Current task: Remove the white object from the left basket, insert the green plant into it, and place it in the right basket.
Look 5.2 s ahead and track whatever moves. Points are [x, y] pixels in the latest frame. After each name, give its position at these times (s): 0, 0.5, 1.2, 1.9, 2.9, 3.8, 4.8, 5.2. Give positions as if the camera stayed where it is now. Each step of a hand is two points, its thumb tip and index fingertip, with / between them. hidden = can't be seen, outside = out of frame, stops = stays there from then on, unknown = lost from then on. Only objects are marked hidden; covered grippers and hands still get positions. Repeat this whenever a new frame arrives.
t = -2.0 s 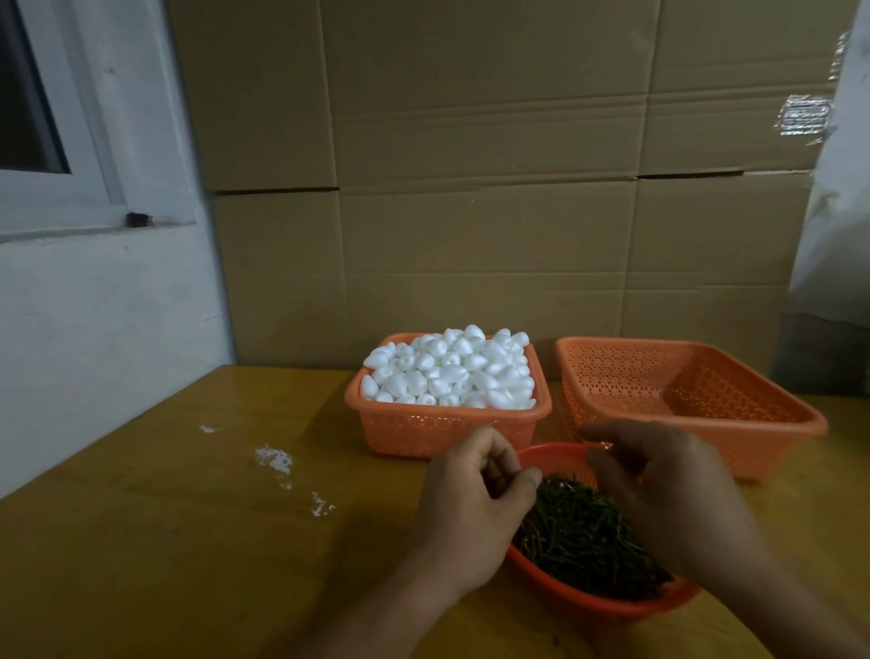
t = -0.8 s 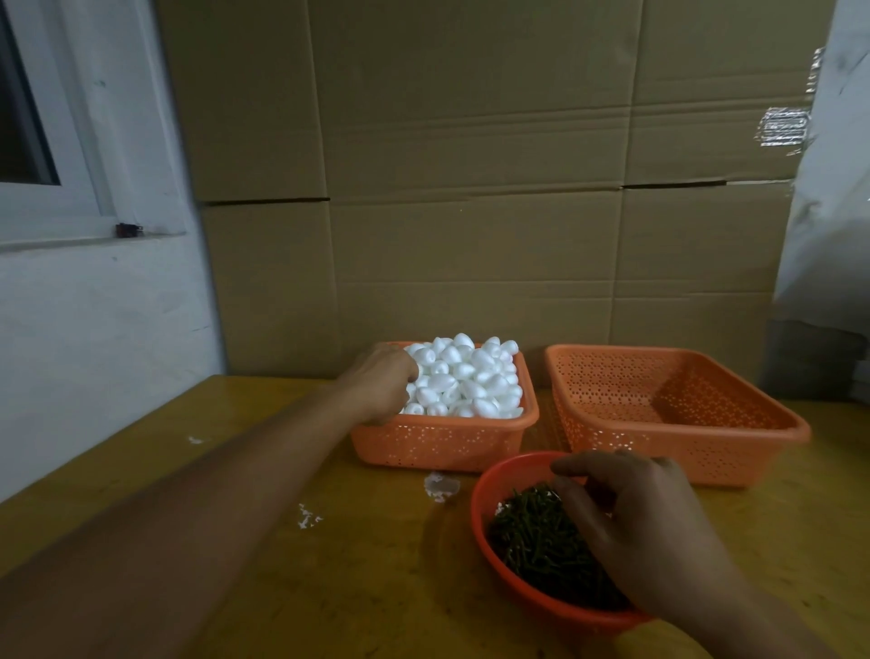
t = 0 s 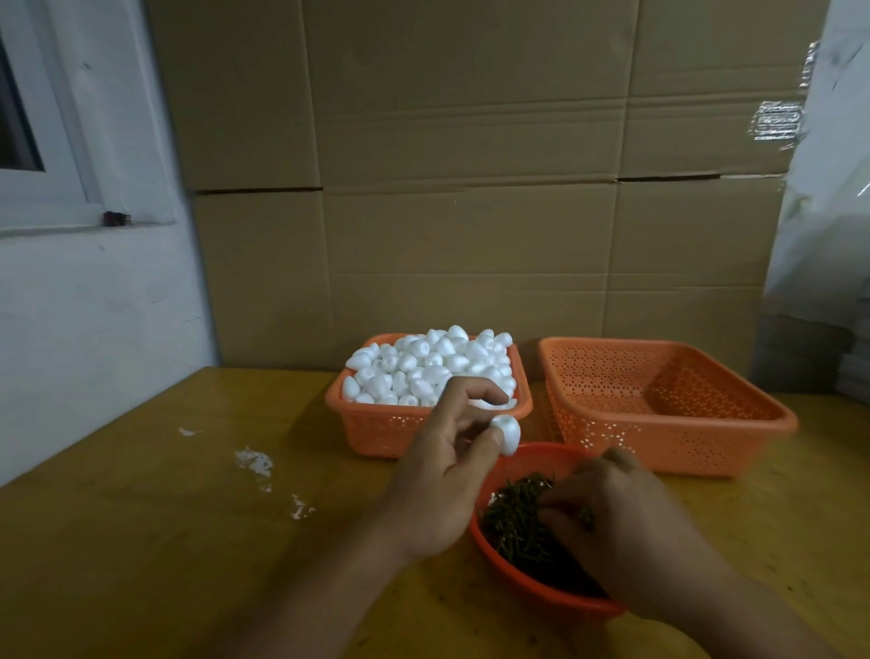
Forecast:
white foam bud: [504, 433] [530, 462] [494, 441] [498, 453] [512, 450] [511, 448] [594, 397] hidden
short green stem: hidden hidden [542, 463] [514, 458] [529, 457] hidden hidden hidden
left hand: [504, 431]/[512, 408] [548, 489]/[548, 442] [490, 421]/[510, 443] [499, 420]/[512, 460] [511, 448]/[527, 461] [519, 435]/[520, 453] [548, 494]/[537, 483] [548, 499]/[539, 501]
right hand: [534, 503]/[527, 499] [535, 529]/[535, 518] [553, 460]/[560, 485] [526, 473]/[520, 477] [531, 477]/[522, 459] [526, 476]/[519, 476] [594, 394]/[631, 420] [618, 405]/[631, 408]

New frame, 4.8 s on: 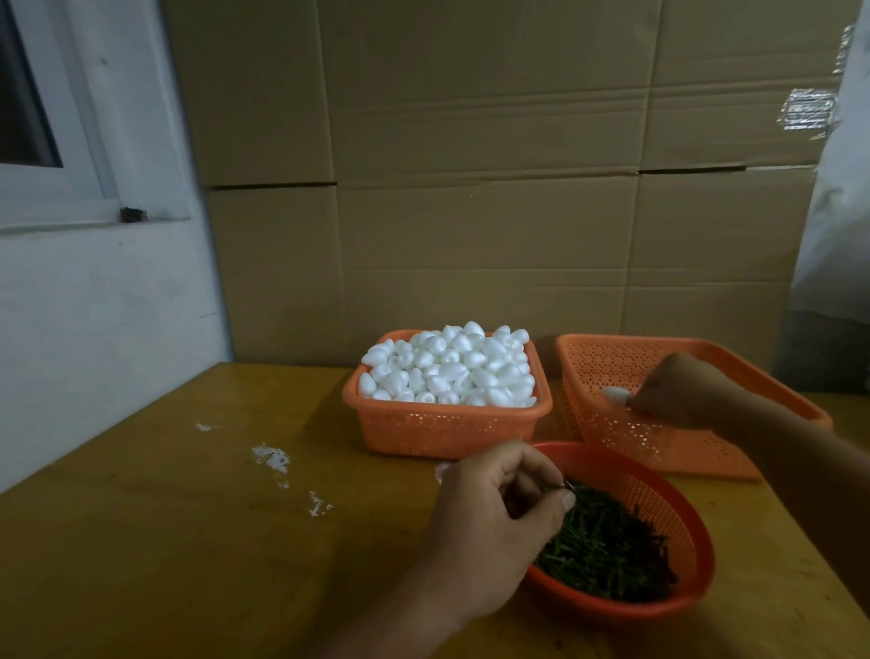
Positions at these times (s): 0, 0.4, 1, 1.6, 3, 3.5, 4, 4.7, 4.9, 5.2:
white foam bud: hidden hidden hidden hidden [489, 382] [550, 444] [546, 438] [531, 447] [523, 444] [520, 447]
left hand: [577, 495]/[564, 483] [576, 501]/[566, 502] [547, 470]/[557, 477] [403, 374]/[426, 361] [491, 388]/[499, 371] [546, 442]/[569, 423] [557, 453]/[560, 424] [539, 430]/[541, 446] [520, 423]/[536, 447] [514, 415]/[535, 446]
right hand: [616, 392]/[655, 419] [641, 403]/[656, 407] [601, 445]/[609, 470] [585, 469]/[594, 494] [579, 493]/[586, 510] [561, 534]/[575, 527] [579, 530]/[574, 529] [588, 514]/[590, 514] [575, 481]/[564, 455] [573, 466]/[557, 449]

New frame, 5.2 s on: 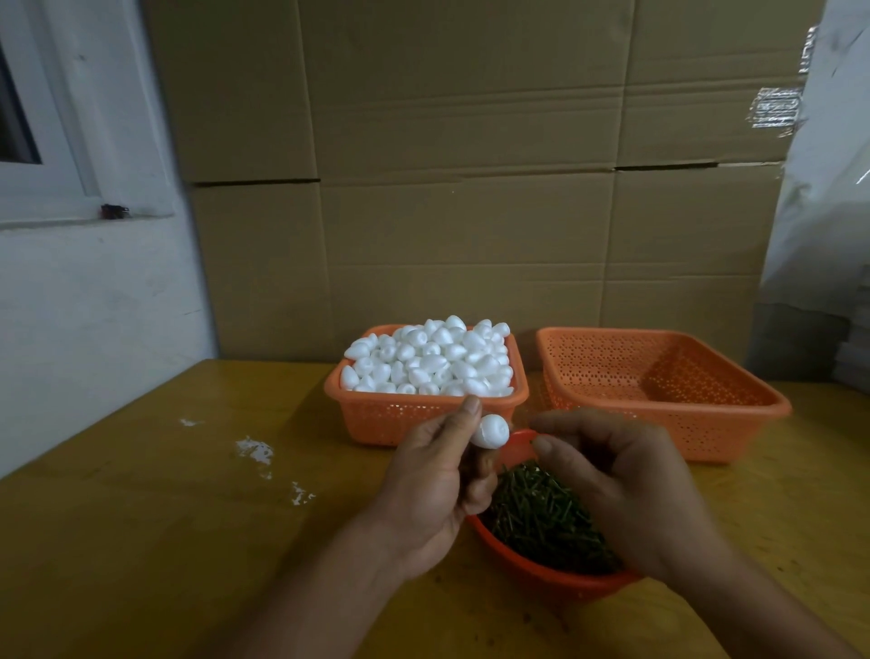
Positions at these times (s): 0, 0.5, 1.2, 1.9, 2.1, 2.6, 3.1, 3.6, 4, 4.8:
white foam bud: [491, 432] [492, 437] [504, 450] [509, 419] [509, 418] [507, 417] [505, 416] [587, 340] [595, 382] hidden
left hand: [484, 401]/[505, 431] [484, 400]/[504, 448] [504, 412]/[515, 456] [522, 430]/[529, 431] [521, 425]/[529, 436] [527, 422]/[528, 448] [528, 426]/[532, 445] [539, 448]/[537, 447] [530, 439]/[524, 474] [534, 442]/[532, 460]
right hand: [538, 448]/[524, 433] [530, 454]/[518, 442] [519, 465]/[516, 422] [521, 457]/[519, 468] [517, 456]/[515, 465] [515, 453]/[510, 453] [510, 455]/[504, 465] [592, 358]/[599, 371] [582, 381]/[626, 385] [591, 365]/[585, 377]

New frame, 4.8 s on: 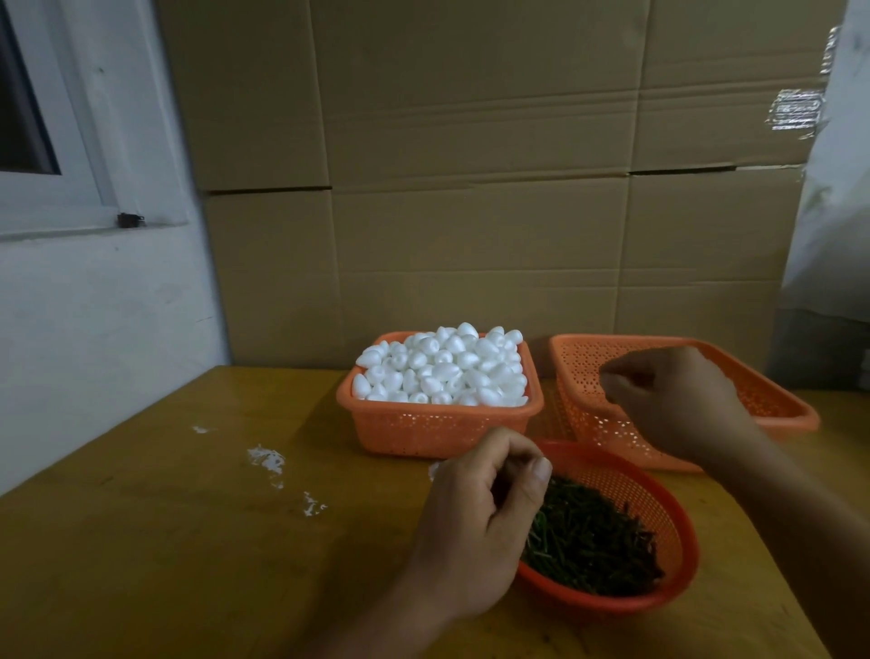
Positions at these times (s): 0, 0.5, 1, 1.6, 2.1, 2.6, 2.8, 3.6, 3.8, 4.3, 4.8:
white foam bud: hidden hidden hidden hidden [457, 372] [532, 456] [538, 464] [511, 440] [506, 433] [507, 436] [521, 450]
left hand: [555, 458]/[551, 476] [436, 379]/[443, 378] [354, 347]/[374, 335] [365, 353]/[385, 351] [456, 381]/[464, 373] [537, 451]/[563, 443] [544, 488]/[574, 446] [506, 415]/[527, 441] [502, 412]/[529, 428] [500, 404]/[529, 437] [522, 414]/[541, 450]
right hand: [610, 375]/[603, 388] [561, 482]/[543, 442] [570, 470]/[552, 443] [564, 476]/[548, 448] [566, 508]/[545, 486] [543, 535]/[558, 520] [553, 530]/[563, 522] [554, 448]/[599, 500] [566, 451]/[572, 465] [559, 461]/[552, 443] [532, 475]/[534, 470]

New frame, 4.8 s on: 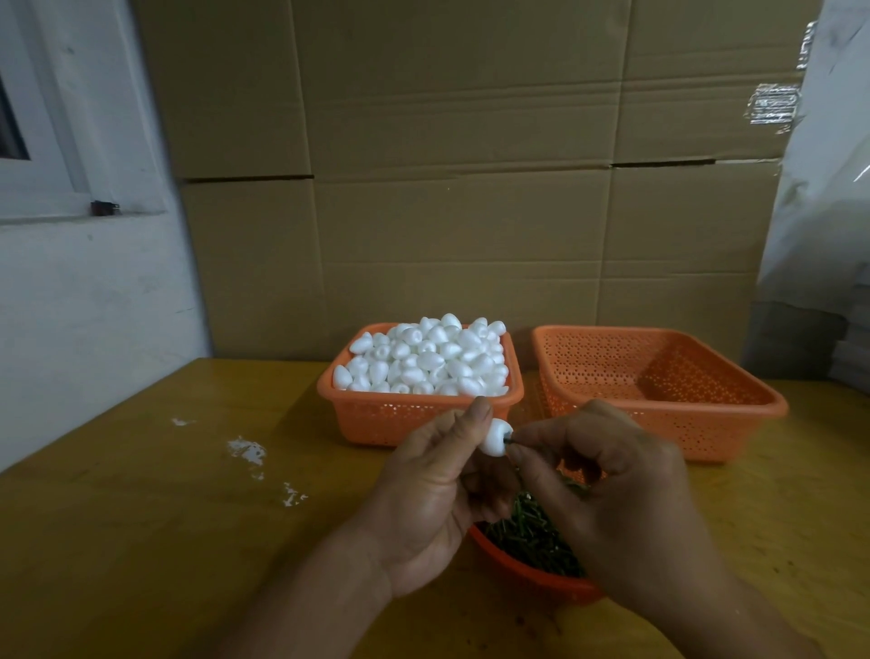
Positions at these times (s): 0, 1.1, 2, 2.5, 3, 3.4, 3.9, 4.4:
white foam bud: [495, 436] [501, 418] [519, 389] [594, 371] [597, 397] hidden hidden hidden
short green stem: [511, 439] hidden [533, 412] hidden hidden hidden hidden hidden
left hand: [495, 401]/[515, 437] [508, 430]/[512, 428] [518, 434]/[516, 391] [519, 441]/[501, 499] [535, 461]/[519, 499] [545, 483]/[522, 499] [519, 465]/[510, 472] [476, 376]/[480, 353]
right hand: [505, 461]/[506, 456] [509, 450]/[508, 454] [530, 414]/[522, 422] [582, 373]/[630, 382] [605, 393]/[626, 398] [601, 355]/[598, 363] [559, 433]/[581, 473] [553, 452]/[571, 489]

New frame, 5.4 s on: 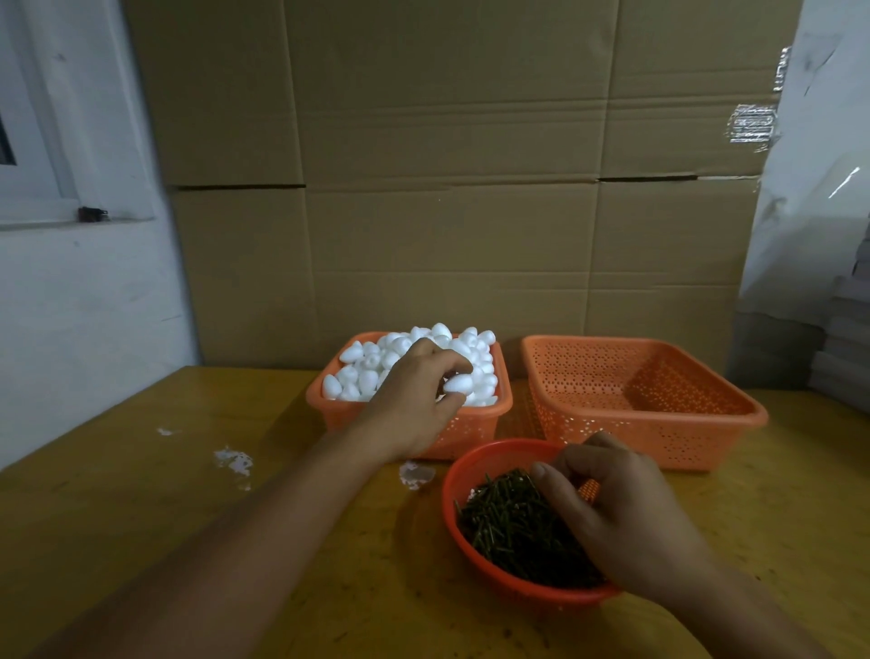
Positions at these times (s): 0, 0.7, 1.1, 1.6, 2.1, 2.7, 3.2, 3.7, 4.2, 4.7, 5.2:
white foam bud: [458, 385] [492, 447] [505, 447] [492, 436] [482, 432] [485, 438] [492, 444] [493, 442] [498, 444] [502, 428] [503, 429]
left hand: [466, 384]/[469, 379] [499, 454]/[515, 433] [518, 460]/[525, 438] [492, 410]/[504, 446] [480, 409]/[506, 445] [485, 410]/[500, 447] [493, 418]/[507, 453] [499, 426]/[503, 444] [504, 430]/[510, 451] [517, 445]/[523, 443] [517, 434]/[522, 466]
right hand: [536, 466]/[560, 508] [525, 499]/[525, 507] [519, 529]/[528, 522] [518, 487]/[566, 518] [530, 450]/[549, 469] [512, 470]/[519, 464] [504, 473]/[513, 478] [503, 467]/[515, 474] [504, 468]/[506, 472] [508, 462]/[511, 471] [505, 460]/[508, 474]

